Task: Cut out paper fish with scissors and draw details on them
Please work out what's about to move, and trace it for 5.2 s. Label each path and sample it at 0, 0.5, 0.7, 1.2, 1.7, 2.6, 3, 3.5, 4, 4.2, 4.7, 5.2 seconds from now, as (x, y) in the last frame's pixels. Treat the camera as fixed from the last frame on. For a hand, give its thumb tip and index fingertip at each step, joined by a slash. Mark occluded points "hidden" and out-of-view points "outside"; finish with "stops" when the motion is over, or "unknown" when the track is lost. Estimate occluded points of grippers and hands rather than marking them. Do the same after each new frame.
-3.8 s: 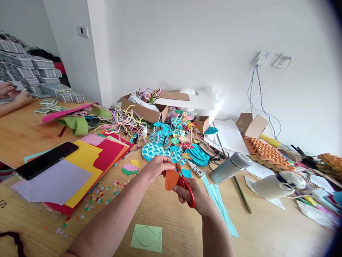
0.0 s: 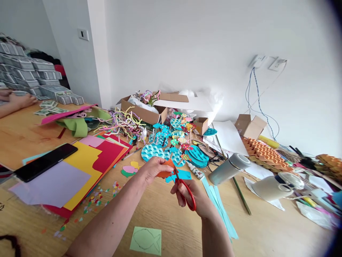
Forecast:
orange paper fish: (166, 171) (166, 172) (166, 172) (166, 171) (172, 164) (171, 158) stops
left hand: (175, 169)/(173, 170) (174, 172)/(172, 173) (174, 172)/(172, 174) (174, 168)/(173, 172) (172, 160)/(174, 162) (178, 164)/(177, 161) (176, 163)/(175, 161) (176, 164)/(175, 163) stops
right hand: (177, 183)/(174, 195) (178, 185)/(173, 194) (177, 185)/(173, 196) (179, 184)/(175, 195) (181, 176)/(173, 188) (178, 173)/(173, 185) (174, 175)/(172, 187) (176, 178)/(171, 188) stops

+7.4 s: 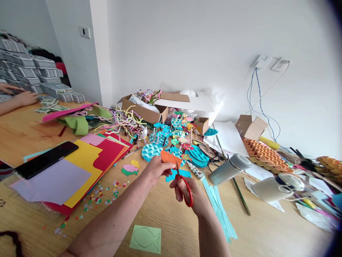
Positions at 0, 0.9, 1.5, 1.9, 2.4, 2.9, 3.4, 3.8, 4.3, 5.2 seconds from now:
orange paper fish: (170, 158) (171, 159) (171, 159) (171, 160) (171, 164) (171, 168) (171, 175) stops
left hand: (176, 165)/(176, 165) (176, 166)/(176, 167) (177, 166)/(176, 167) (178, 164)/(177, 164) (174, 158)/(169, 157) (175, 165)/(172, 162) (176, 167)/(174, 168) (176, 168)/(173, 169) stops

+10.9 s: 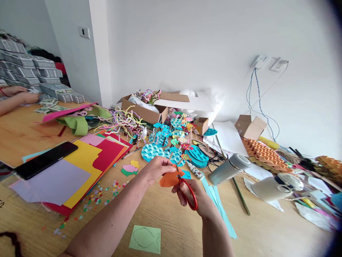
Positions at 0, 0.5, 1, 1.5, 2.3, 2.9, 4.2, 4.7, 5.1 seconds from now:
orange paper fish: (170, 178) (170, 178) (169, 178) (168, 177) (168, 177) (169, 170) (172, 165) (170, 160) (169, 160)
left hand: (177, 170)/(174, 171) (178, 170)/(175, 171) (178, 171)/(174, 172) (178, 170)/(174, 170) (178, 173)/(174, 172) (175, 158)/(174, 162) (176, 161)/(176, 163) (176, 163)/(174, 164) (178, 164)/(176, 165)
right hand: (180, 182)/(174, 194) (181, 182)/(174, 193) (181, 184)/(175, 195) (181, 183)/(176, 196) (182, 184)/(177, 196) (182, 180)/(176, 192) (181, 174)/(174, 186) (179, 174)/(172, 187) (177, 175)/(172, 187)

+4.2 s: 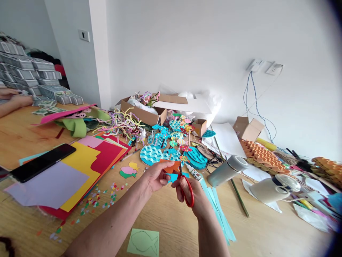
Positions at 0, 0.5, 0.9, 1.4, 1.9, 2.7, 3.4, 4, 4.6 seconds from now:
orange paper fish: (171, 167) (169, 161) (168, 162) (167, 162) (167, 162) (168, 162) (169, 161) (171, 158) (171, 159)

